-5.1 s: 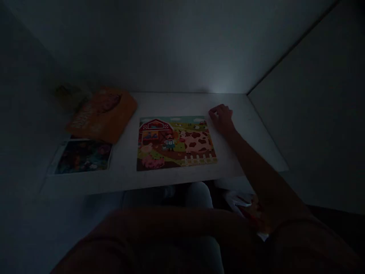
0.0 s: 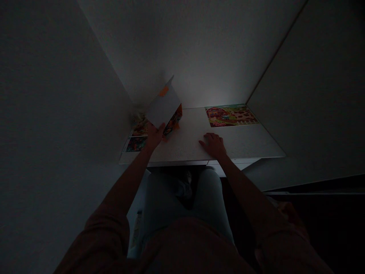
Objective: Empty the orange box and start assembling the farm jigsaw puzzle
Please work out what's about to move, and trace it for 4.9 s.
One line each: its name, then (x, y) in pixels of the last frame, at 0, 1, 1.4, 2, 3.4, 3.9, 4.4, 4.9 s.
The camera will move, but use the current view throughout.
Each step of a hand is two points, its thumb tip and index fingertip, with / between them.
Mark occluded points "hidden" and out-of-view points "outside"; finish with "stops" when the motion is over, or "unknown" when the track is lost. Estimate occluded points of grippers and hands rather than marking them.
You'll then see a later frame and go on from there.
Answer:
orange puzzle box: (167, 113) (156, 110) (151, 109) (180, 127) (132, 139) (142, 137) (139, 137) (138, 136)
pile of loose jigsaw pieces: (173, 122) (178, 129) (180, 132) (180, 132) (180, 132) (180, 132) (180, 132) (183, 129)

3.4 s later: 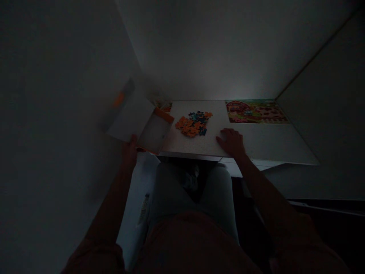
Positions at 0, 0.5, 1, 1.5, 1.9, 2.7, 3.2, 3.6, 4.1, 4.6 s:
orange puzzle box: (147, 126) (156, 126) (153, 125) stops
pile of loose jigsaw pieces: (193, 124) (193, 124) (193, 124) (197, 121) (199, 114) (195, 106) stops
navy jigsaw piece with orange streak: hidden hidden hidden hidden (207, 126) (207, 126) (206, 119) (207, 122) (204, 132) (204, 132)
blue and green jigsaw piece: hidden hidden hidden hidden hidden (211, 119) (215, 111) (221, 108) (214, 113) (213, 116)
left hand: (135, 132)/(138, 139) (139, 138)/(141, 129) (155, 136)/(156, 130) (198, 131)/(194, 119) (195, 115)/(198, 110) (198, 118)/(197, 115) (203, 123)/(202, 116) (205, 120)/(204, 121) (198, 116)/(196, 117) (196, 118)/(194, 113)
right hand: (218, 138)/(219, 132) (218, 138)/(221, 132) (219, 137)/(221, 132) (219, 138)/(221, 133) (219, 138)/(219, 132) (206, 121)/(208, 115) (211, 115)/(213, 106) (216, 111)/(219, 105) (213, 111)/(214, 108) (210, 113)/(217, 114)

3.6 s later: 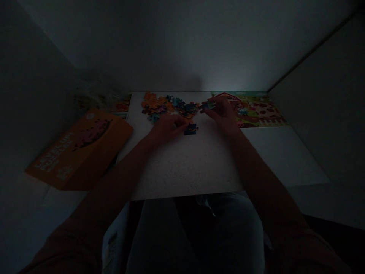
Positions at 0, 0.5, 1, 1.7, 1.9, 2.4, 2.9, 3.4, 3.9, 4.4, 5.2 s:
navy jigsaw piece with orange streak: (191, 129) (187, 146) (187, 146) hidden hidden hidden hidden hidden hidden hidden hidden
blue and green jigsaw piece: (209, 106) (200, 114) (198, 119) (189, 144) (189, 144) (189, 144) (189, 146) (176, 161) stops
teal and pink jigsaw piece: hidden hidden (187, 120) (186, 121) (187, 121) (189, 119) (201, 115) (206, 118) hidden hidden (206, 119)
dark blue jigsaw piece: hidden hidden hidden hidden hidden hidden hidden (187, 122) (186, 124) (184, 120) (198, 128)
left hand: (188, 126)/(186, 127) (176, 120)/(173, 120) (174, 123)/(170, 114) (171, 112)/(169, 114) unknown
right hand: (204, 113)/(207, 101) (200, 113)/(200, 106) (197, 118)/(204, 117) (192, 124)/(192, 118) (190, 124)/(191, 120) (191, 119)/(194, 121) (200, 108)/(206, 115) (205, 114)/(207, 112) (189, 126)/(189, 121) (191, 125)/(190, 121) (202, 121)/(202, 110)

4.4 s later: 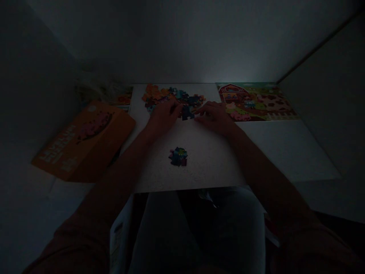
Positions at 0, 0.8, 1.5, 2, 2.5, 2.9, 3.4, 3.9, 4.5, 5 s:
dark blue jigsaw piece: (188, 113) (202, 121) stops
dark blue edge jigsaw piece: hidden (193, 101) (193, 102) (177, 147) (177, 147) (177, 147) (177, 147) hidden hidden hidden
pink edge jigsaw piece: hidden hidden hidden (192, 111) (198, 102) (197, 111) (182, 133) (181, 148) stops
left hand: (182, 104)/(180, 113) (177, 113)/(174, 103) (169, 110)/(168, 102) (164, 105)/(166, 98) (167, 106)/(167, 99) (169, 106)/(168, 100) (171, 107)/(169, 99) (170, 110)/(168, 100) stops
right hand: (194, 118)/(194, 115) (206, 114)/(207, 103) (193, 111)/(196, 99) (189, 116)/(192, 105) (197, 101)/(199, 101) (194, 104)/(201, 111) (182, 131)/(187, 128) (186, 114)/(190, 112) (194, 106)/(198, 100) (193, 108)/(198, 97)

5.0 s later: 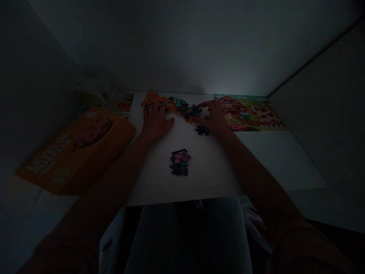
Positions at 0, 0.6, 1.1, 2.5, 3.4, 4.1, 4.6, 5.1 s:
left hand: (171, 119)/(167, 108) (171, 119)/(167, 108) (171, 119)/(167, 108) (172, 119)/(168, 108) (172, 119)/(169, 108) (172, 119)/(169, 108) (185, 123)/(179, 107) (184, 126)/(181, 119)
right hand: (192, 117)/(197, 107) (202, 127)/(202, 112) (192, 120)/(195, 108) (198, 114)/(202, 109) (203, 113)/(201, 112) (190, 123)/(192, 112) (194, 121)/(195, 107) (193, 120)/(196, 106)

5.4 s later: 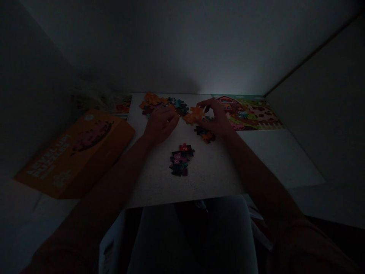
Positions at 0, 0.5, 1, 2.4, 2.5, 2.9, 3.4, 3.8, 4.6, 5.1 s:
dark teal jigsaw piece: (197, 113) (201, 110) (202, 125) hidden hidden hidden hidden hidden hidden hidden
dark navy jigsaw piece: hidden hidden (183, 112) (183, 112) (185, 112) (187, 113) (164, 152) stops
teal patterned jigsaw piece: hidden (190, 120) (190, 120) (190, 120) (190, 120) (190, 120) (191, 120) (197, 115) (201, 122) (197, 116)
left hand: (178, 118)/(172, 126) (177, 115)/(174, 123) (175, 112)/(171, 120) (175, 119)/(175, 116) (174, 119)/(175, 115) (174, 116)/(174, 115) stops
right hand: (193, 119)/(194, 105) (203, 103)/(208, 116) (201, 114)/(203, 111) (188, 120)/(187, 105) (187, 121)/(183, 107) (189, 118)/(187, 111) (187, 123)/(187, 114) (191, 119)/(194, 107) (198, 133)/(195, 117) (200, 128)/(196, 116)

